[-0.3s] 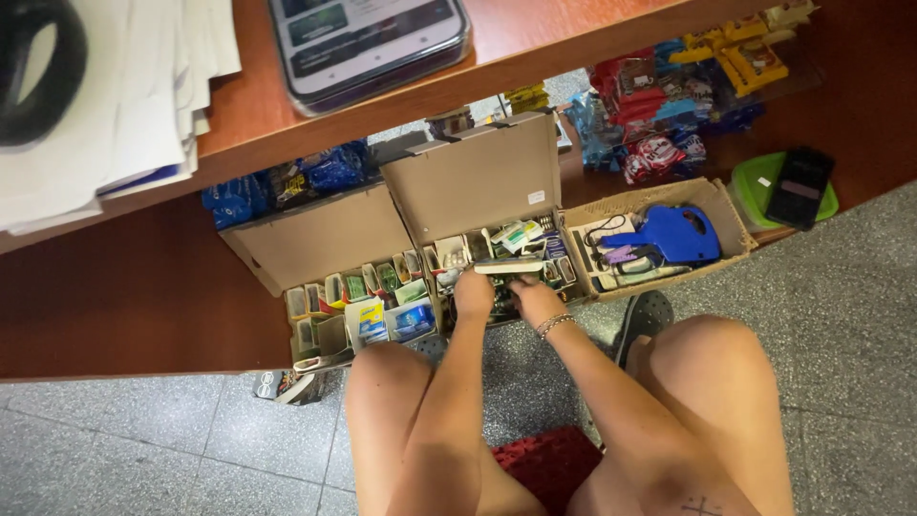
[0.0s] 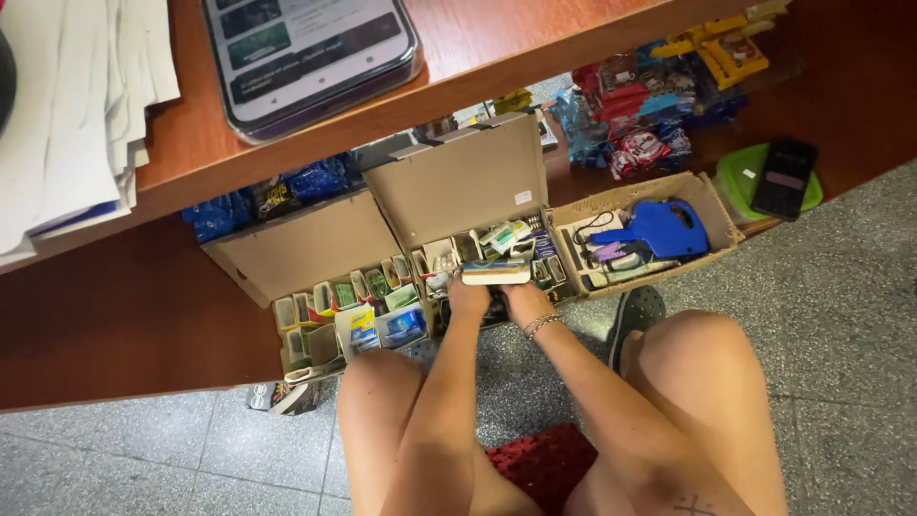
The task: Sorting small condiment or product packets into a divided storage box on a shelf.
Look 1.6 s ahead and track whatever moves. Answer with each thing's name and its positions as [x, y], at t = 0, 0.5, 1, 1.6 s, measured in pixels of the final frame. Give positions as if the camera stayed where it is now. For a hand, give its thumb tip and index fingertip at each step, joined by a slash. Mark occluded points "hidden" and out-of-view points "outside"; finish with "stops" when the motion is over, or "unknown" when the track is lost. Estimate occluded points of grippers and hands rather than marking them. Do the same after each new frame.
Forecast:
left hand: [477, 282]/[475, 270] [483, 296]/[486, 282] [487, 302]/[493, 284] [497, 312]/[490, 286]

